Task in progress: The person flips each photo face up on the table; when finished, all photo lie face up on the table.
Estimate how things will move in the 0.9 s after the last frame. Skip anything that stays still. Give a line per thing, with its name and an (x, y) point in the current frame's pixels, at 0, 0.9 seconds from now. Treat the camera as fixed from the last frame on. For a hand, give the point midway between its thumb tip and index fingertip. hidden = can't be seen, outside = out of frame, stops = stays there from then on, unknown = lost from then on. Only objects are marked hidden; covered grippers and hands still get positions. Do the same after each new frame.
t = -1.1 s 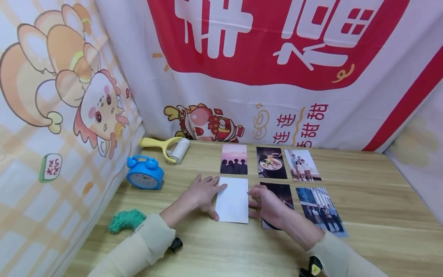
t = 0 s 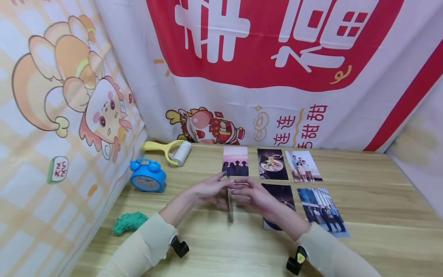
left hand: (226, 175) (222, 186)
right hand: (232, 185) (229, 201)

